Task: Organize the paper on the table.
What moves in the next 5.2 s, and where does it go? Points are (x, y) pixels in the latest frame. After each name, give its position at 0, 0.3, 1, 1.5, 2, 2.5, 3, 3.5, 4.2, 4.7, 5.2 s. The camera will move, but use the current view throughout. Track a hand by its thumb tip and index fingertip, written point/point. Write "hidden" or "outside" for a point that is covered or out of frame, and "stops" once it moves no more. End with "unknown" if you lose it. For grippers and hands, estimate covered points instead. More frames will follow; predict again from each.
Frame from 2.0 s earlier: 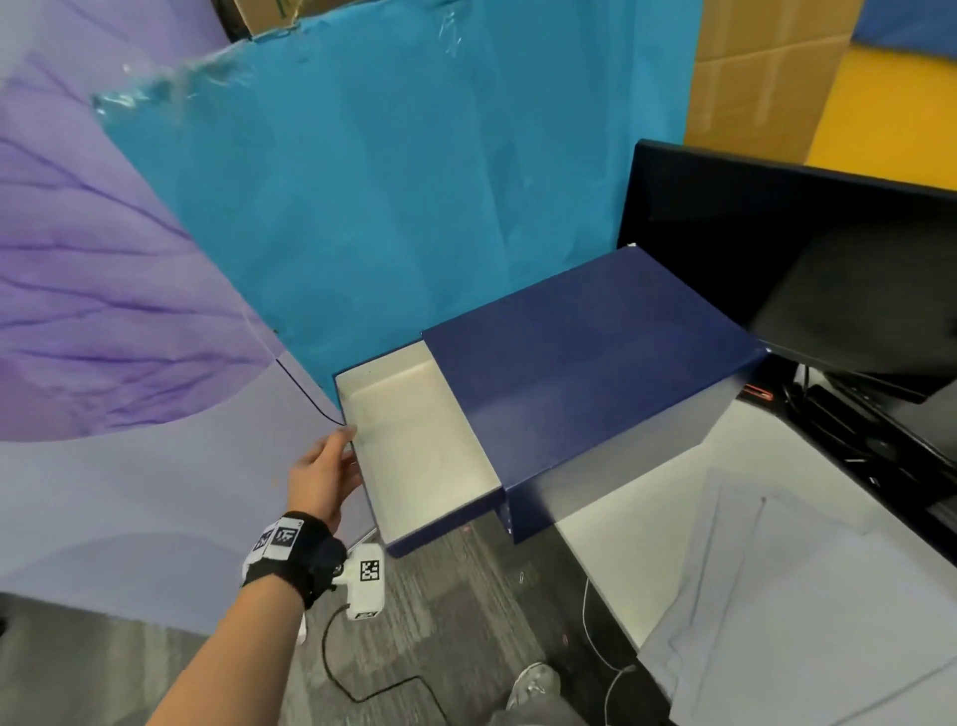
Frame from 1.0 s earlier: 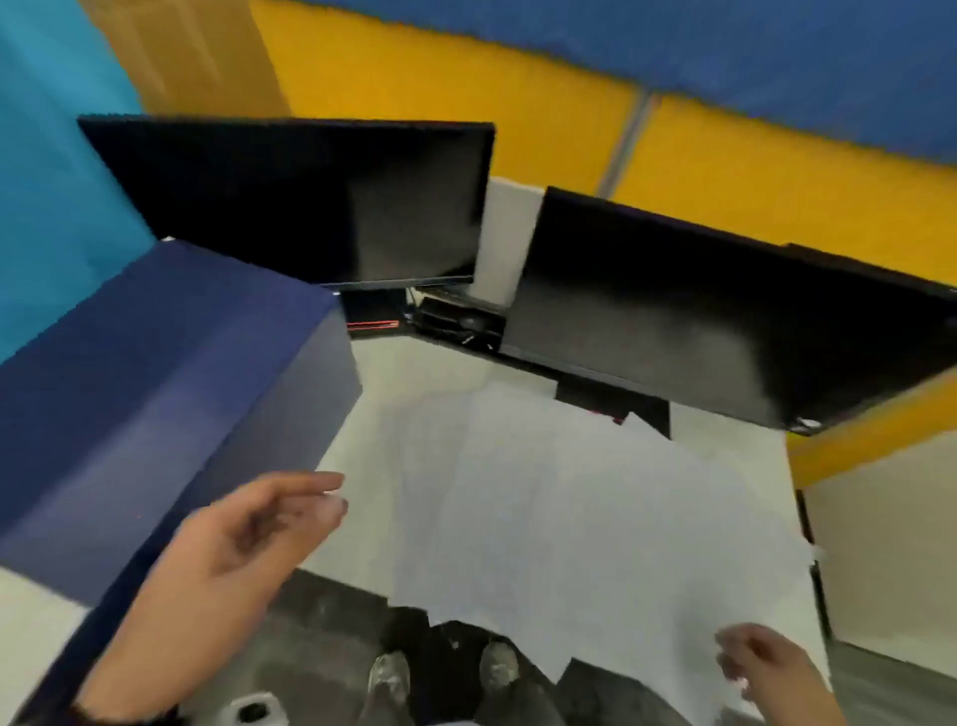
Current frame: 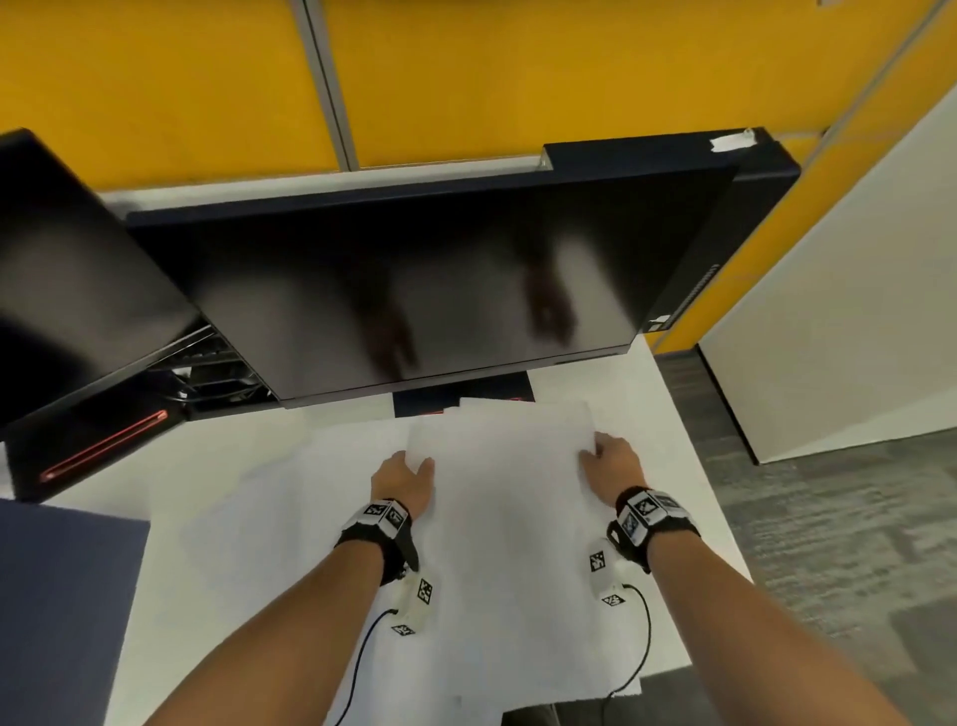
stack of white paper sheets: (471, 546) (468, 554) (418, 574) (412, 566) (402, 579) (378, 584) (396, 574) (401, 593) (399, 586) (396, 598) (411, 564)
left hand: (429, 459)/(413, 466) (394, 467)/(389, 505) (411, 592)/(417, 615) (306, 507)/(248, 516) (321, 538)/(302, 562) (347, 575)/(339, 612) (284, 565)/(248, 554) (319, 537)/(304, 545) (331, 588)/(310, 581) (317, 620)/(311, 655) (346, 483)/(329, 512)
right hand: (584, 453)/(588, 449) (629, 451)/(647, 460) (557, 575)/(571, 566) (541, 471)/(569, 486) (549, 506)/(580, 494) (539, 546)/(559, 565) (564, 552)/(586, 544) (475, 513)/(498, 481) (512, 554)/(532, 542) (505, 577)/(546, 619) (496, 460)/(504, 452)

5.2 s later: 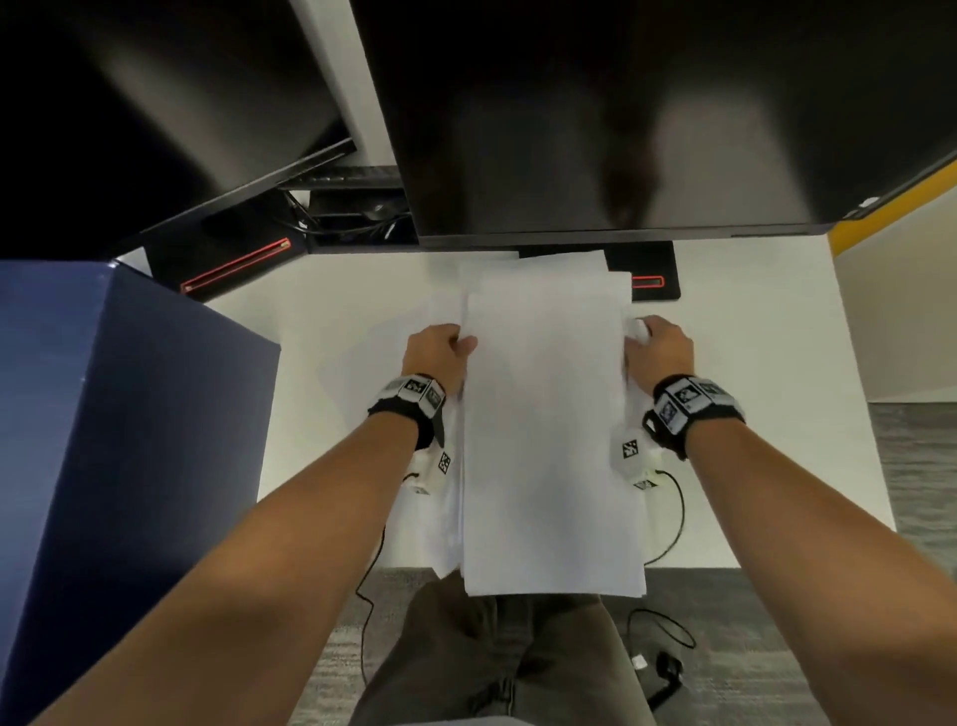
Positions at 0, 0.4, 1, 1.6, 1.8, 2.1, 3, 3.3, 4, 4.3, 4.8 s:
stack of white paper sheets: (544, 422) (522, 424) (491, 443) (492, 437) (493, 427) (495, 429) (492, 436) (495, 439) (498, 414) (497, 428) (491, 439)
left hand: (472, 337)/(455, 361) (389, 365)/(363, 381) (397, 350)/(385, 360) (412, 325)/(399, 338) (422, 304)/(420, 328) (407, 393)/(396, 412) (411, 490)/(407, 510) (409, 405)/(380, 403) (413, 347)/(381, 356) (466, 401)/(442, 399) (438, 475)/(439, 447)
right hand: (630, 339)/(636, 333) (627, 331)/(656, 325) (606, 367)/(598, 371) (599, 338)/(593, 345) (564, 305)/(568, 298) (578, 387)/(594, 381) (590, 483)/(578, 502) (591, 407)/(595, 422) (556, 350)/(612, 356) (515, 409)/(543, 400) (527, 461)/(537, 409)

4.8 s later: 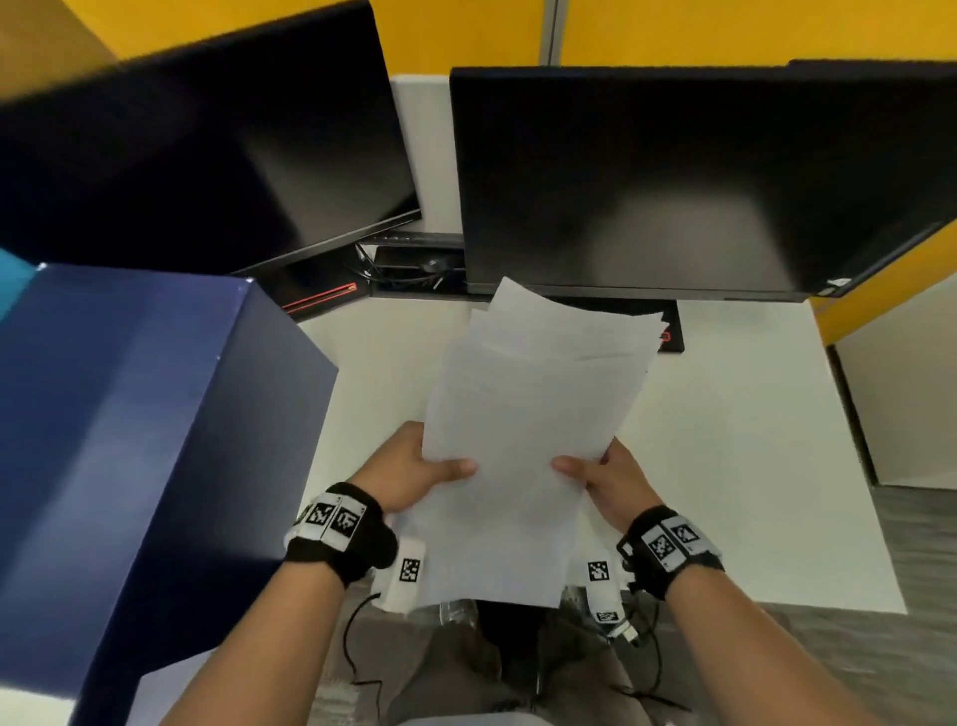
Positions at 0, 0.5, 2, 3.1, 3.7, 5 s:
stack of white paper sheets: (520, 442) (591, 264) (599, 330) (592, 344) (610, 331) (602, 353)
left hand: (476, 463)/(479, 440) (487, 327)/(489, 297) (518, 333)/(509, 300) (538, 331)/(523, 325) (535, 336)/(529, 309) (564, 297)/(523, 279)
right hand: (550, 463)/(558, 427) (649, 348)/(668, 292) (656, 351)/(688, 326) (631, 351)/(650, 333) (655, 354)/(684, 326) (718, 291)/(710, 307)

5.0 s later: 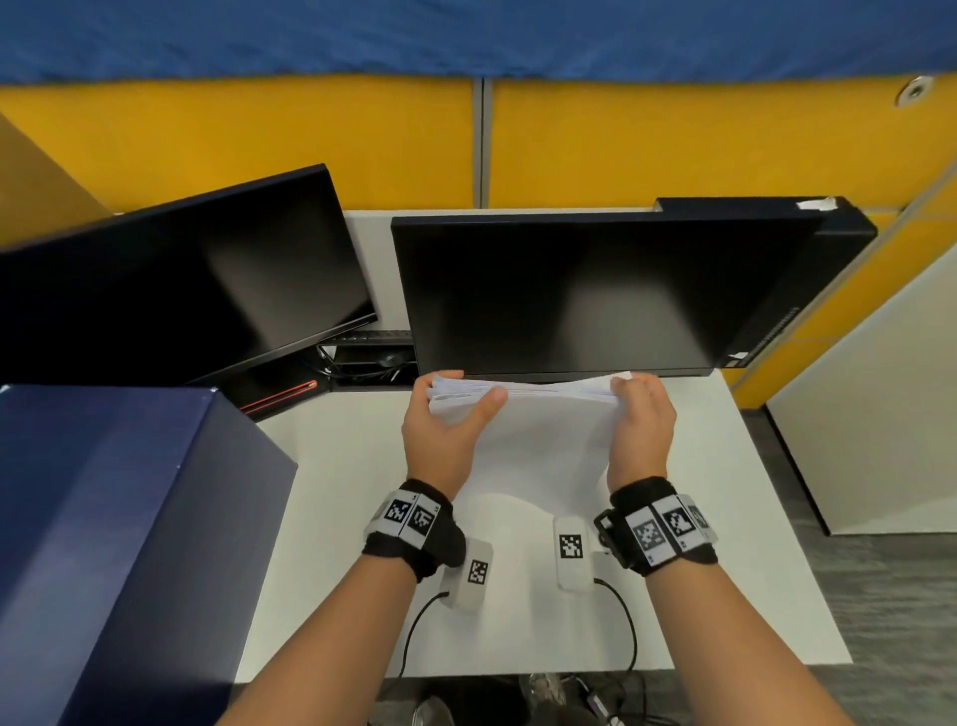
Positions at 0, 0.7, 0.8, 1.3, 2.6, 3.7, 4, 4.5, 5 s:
stack of white paper sheets: (532, 437) (534, 418) (549, 420) (552, 399) (550, 433) (545, 437) (559, 422) (549, 453) (550, 453)
left hand: (495, 391)/(460, 377) (486, 390)/(451, 318) (431, 406)/(366, 335) (466, 435)/(461, 437) (468, 433)/(453, 418) (469, 439)/(460, 424) (477, 443)/(457, 411) (472, 457)/(462, 439) (472, 448)/(453, 432)
right hand: (620, 379)/(616, 393) (598, 397)/(597, 394) (634, 406)/(643, 392) (634, 443)/(644, 430) (625, 446)/(638, 442) (615, 454)/(628, 443) (630, 447)/(647, 431) (619, 473)/(626, 460) (620, 463)/(635, 456)

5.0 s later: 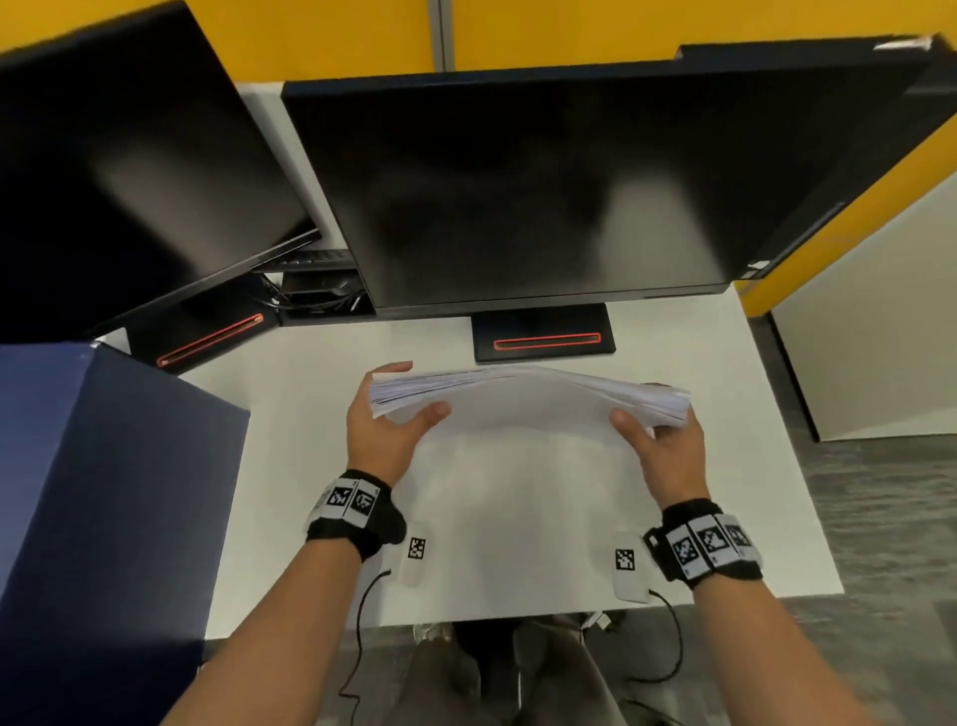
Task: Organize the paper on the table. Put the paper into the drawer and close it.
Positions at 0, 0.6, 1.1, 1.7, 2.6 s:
stack of white paper sheets: (529, 398) (520, 397) (512, 377) (546, 369) (548, 365)
left hand: (436, 397)/(414, 377) (437, 405)/(408, 363) (514, 330)/(488, 313) (485, 408)/(467, 370) (432, 424)/(429, 424)
right hand: (612, 409)/(630, 396) (663, 378)/(650, 388) (549, 370)/(551, 350) (585, 390)/(590, 372) (662, 390)/(626, 410)

